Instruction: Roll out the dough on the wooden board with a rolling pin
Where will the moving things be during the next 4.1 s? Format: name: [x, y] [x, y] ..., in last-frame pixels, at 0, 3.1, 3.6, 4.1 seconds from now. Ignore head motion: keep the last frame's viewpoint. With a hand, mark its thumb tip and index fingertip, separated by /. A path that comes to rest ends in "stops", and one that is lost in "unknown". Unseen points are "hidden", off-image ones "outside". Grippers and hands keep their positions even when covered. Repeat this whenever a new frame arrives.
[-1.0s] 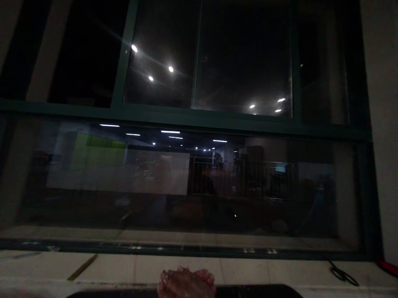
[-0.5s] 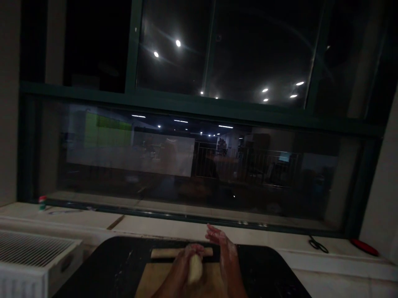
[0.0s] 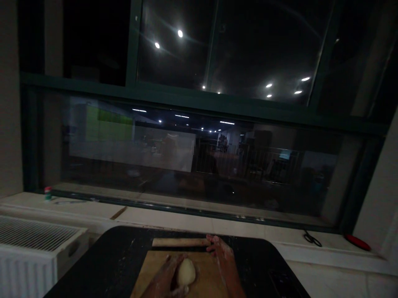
pale dough: [187, 272] hidden hidden [196, 278]
wooden rolling pin: [182, 243] hidden hidden [198, 284]

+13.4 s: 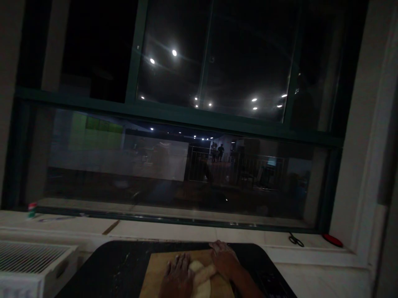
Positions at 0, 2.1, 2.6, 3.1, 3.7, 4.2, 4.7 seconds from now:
wooden rolling pin: [203, 275] hidden hidden [203, 277] outside [192, 269] [189, 272]

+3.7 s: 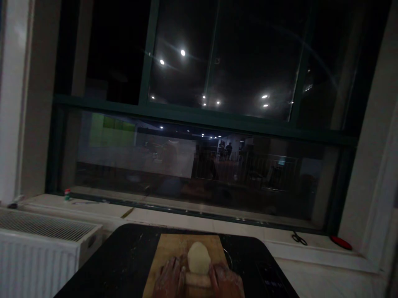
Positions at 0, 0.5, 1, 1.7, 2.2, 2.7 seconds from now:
wooden rolling pin: [198, 281] [195, 250] [192, 252] [183, 270] [197, 243] [193, 247]
left hand: [175, 276]/[185, 267] [186, 230]/[191, 224] [183, 235]/[189, 229] [171, 259]/[177, 257] [192, 218]/[192, 220] [189, 230]/[195, 228]
right hand: [215, 266]/[212, 269] [213, 250]/[211, 243] [207, 253]/[204, 251] [197, 275]/[199, 263] [212, 249]/[209, 242] [209, 248]/[206, 241]

